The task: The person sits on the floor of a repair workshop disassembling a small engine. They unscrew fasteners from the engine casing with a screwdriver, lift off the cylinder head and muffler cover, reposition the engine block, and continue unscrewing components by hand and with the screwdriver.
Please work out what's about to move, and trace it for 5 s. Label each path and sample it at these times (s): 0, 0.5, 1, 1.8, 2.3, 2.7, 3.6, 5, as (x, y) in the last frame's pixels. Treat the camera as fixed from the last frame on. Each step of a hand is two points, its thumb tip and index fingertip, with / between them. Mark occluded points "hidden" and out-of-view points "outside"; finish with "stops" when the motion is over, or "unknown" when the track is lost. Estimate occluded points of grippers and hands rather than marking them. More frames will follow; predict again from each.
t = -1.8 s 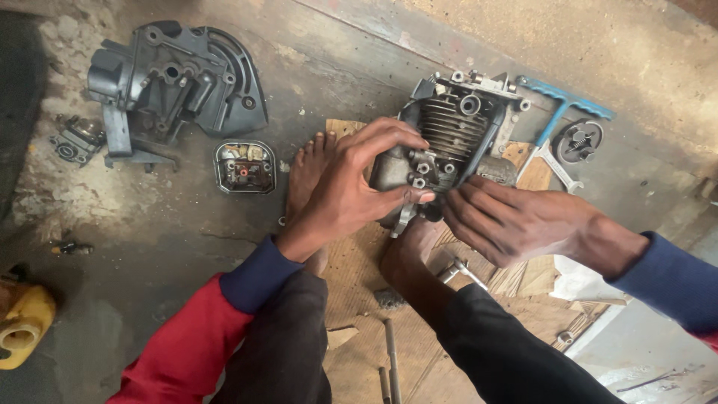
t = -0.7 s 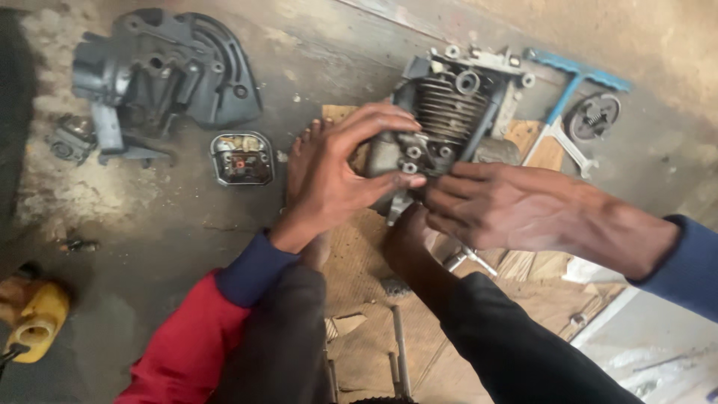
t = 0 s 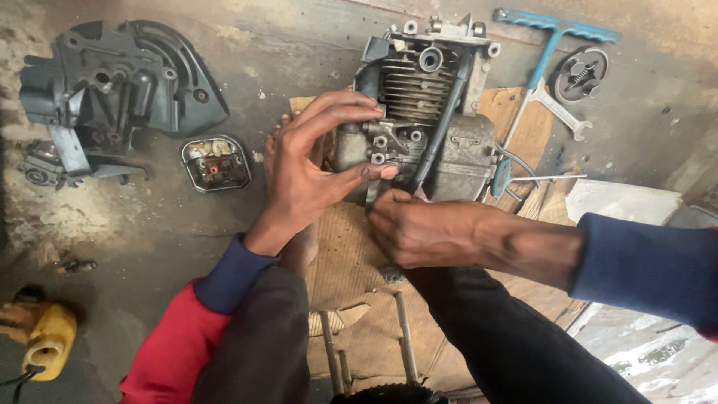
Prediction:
small engine block: (424, 121) (418, 122) (422, 127) (398, 163) (387, 160) stops
dark plastic engine cover: (95, 90) (95, 90) (95, 90) (95, 90) (95, 90) (106, 57) (386, 197) (389, 177)
left hand: (394, 173)/(380, 115) (394, 172)/(379, 116) (396, 189)/(388, 134) (351, 234)/(359, 202) (201, 126)/(55, 41) (141, 86)/(98, 33) (366, 240)/(358, 163) (365, 189)/(381, 139)
right hand: (404, 226)/(412, 215) (432, 253)/(426, 251) (487, 158)/(512, 114) (416, 223)/(447, 136) (630, 127)/(612, 88) (561, 149)/(531, 122) (441, 210)/(451, 169) (420, 191)/(446, 123)

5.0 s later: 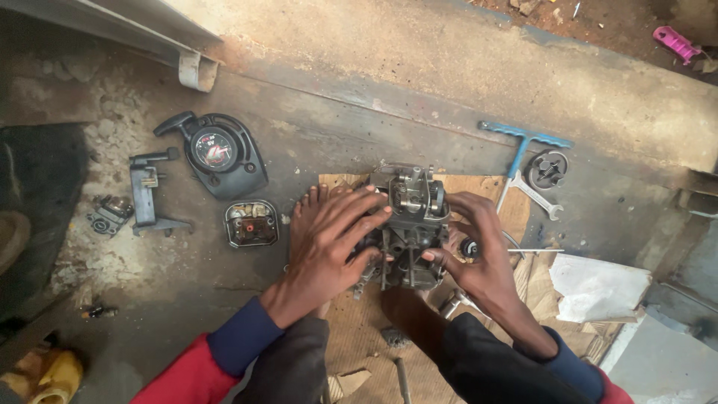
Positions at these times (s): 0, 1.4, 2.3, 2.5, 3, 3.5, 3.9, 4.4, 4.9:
dark plastic engine cover: (398, 241) (387, 219) (393, 236) (393, 236) (393, 236) (393, 236) (398, 248) (390, 250) (389, 250)
teal-handled screwdriver: (527, 250) (527, 250) (527, 250) (527, 250) (527, 250) (527, 250) (527, 250) (527, 250) (510, 250)
left hand: (375, 252)/(392, 210) (361, 224)/(368, 184) (306, 229)/(290, 204) (221, 206)/(205, 177) (216, 188)/(212, 178) (371, 258)/(383, 240) (412, 246)/(427, 242) (387, 253)/(409, 241) (404, 253)/(419, 244)
right hand: (422, 256)/(444, 201) (391, 213)/(413, 168) (445, 246)/(460, 203) (461, 238)/(468, 209) (457, 241)/(459, 222) (456, 248)/(460, 227) (452, 249)/(462, 228) (458, 252)/(468, 229) (520, 246)/(529, 233)

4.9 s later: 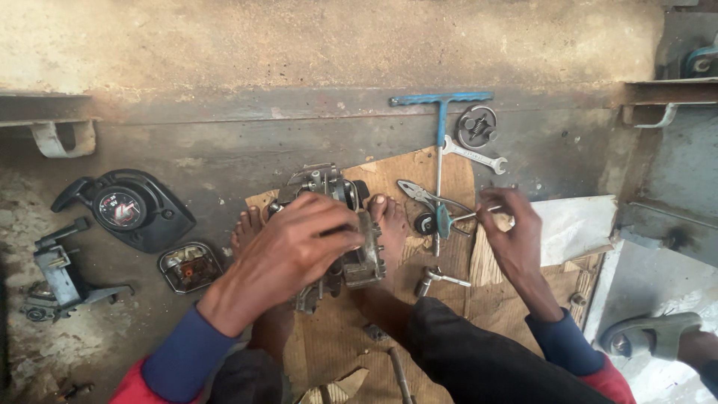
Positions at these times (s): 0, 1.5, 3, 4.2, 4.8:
small engine block: (334, 233) (340, 241) (346, 244) stops
dark plastic engine cover: (331, 256) (346, 257) (352, 254) stops
teal-handled screwdriver: (462, 217) (450, 275) (474, 275) (448, 304) (428, 296)
left hand: (349, 254)/(361, 241) (377, 243)/(388, 227) (388, 221)/(400, 209) stops
right hand: (478, 207)/(484, 191) (506, 309)/(487, 288) (537, 301)/(526, 256) (502, 358)/(458, 314) (489, 355)/(469, 290)

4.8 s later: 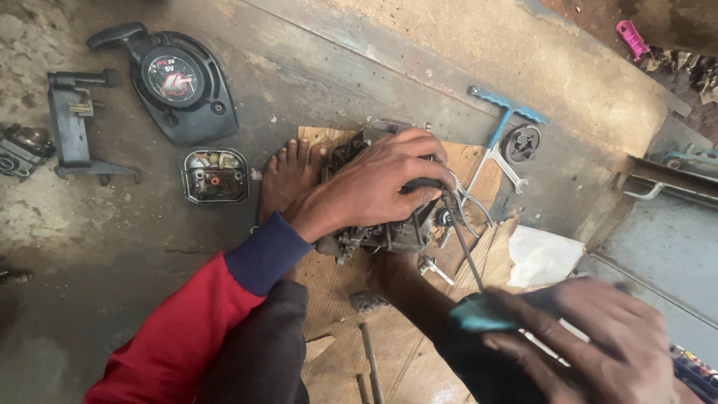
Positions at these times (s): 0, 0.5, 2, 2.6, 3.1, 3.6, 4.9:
teal-handled screwdriver: (473, 275) (469, 284) (457, 284) (460, 279) (454, 271) (462, 274) (455, 272)
right hand: (499, 343)/(498, 282) (494, 358)/(486, 307) (492, 355)/(471, 329) (489, 342)/(477, 295) (489, 338)/(472, 291) (469, 330)/(461, 288) (474, 344)/(454, 301)

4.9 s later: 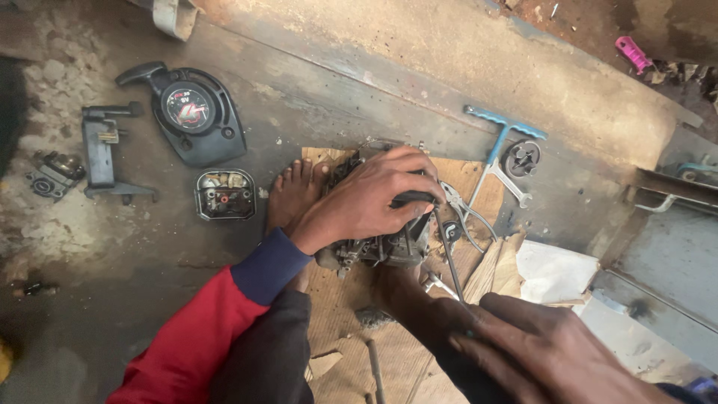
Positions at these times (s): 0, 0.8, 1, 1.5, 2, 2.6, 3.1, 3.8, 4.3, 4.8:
dark plastic engine cover: (387, 235) (385, 234) (375, 228) (376, 234) (380, 216) (384, 226) (375, 218) stops
teal-handled screwdriver: (458, 286) (443, 277) (432, 278) (433, 284) (468, 223) (544, 278) (471, 254) (464, 276) stops
left hand: (427, 213)/(440, 199) (424, 212)/(436, 200) (428, 221)/(434, 208) (423, 216)/(429, 204) (433, 181)/(436, 174) (422, 208)/(429, 200) (233, 162)/(225, 143) (315, 170)/(335, 123) (306, 166)/(320, 118) (283, 18)/outside
right hand: (477, 360)/(457, 316) (441, 337)/(431, 294) (427, 350)/(431, 340) (406, 332)/(387, 319) (447, 245)/(460, 233) (504, 274)/(497, 260) (430, 265)/(427, 246) (494, 203)/(488, 177) (433, 185)/(424, 176) unknown

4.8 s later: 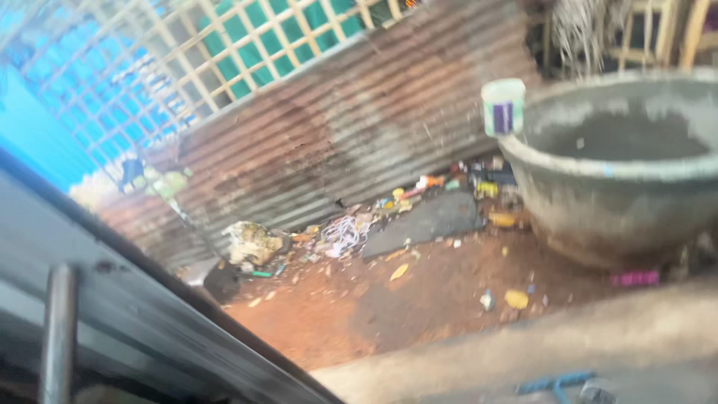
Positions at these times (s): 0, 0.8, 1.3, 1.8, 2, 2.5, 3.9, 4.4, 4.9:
left hand: (380, 400)/(374, 363) outside outside outside outside outside unknown

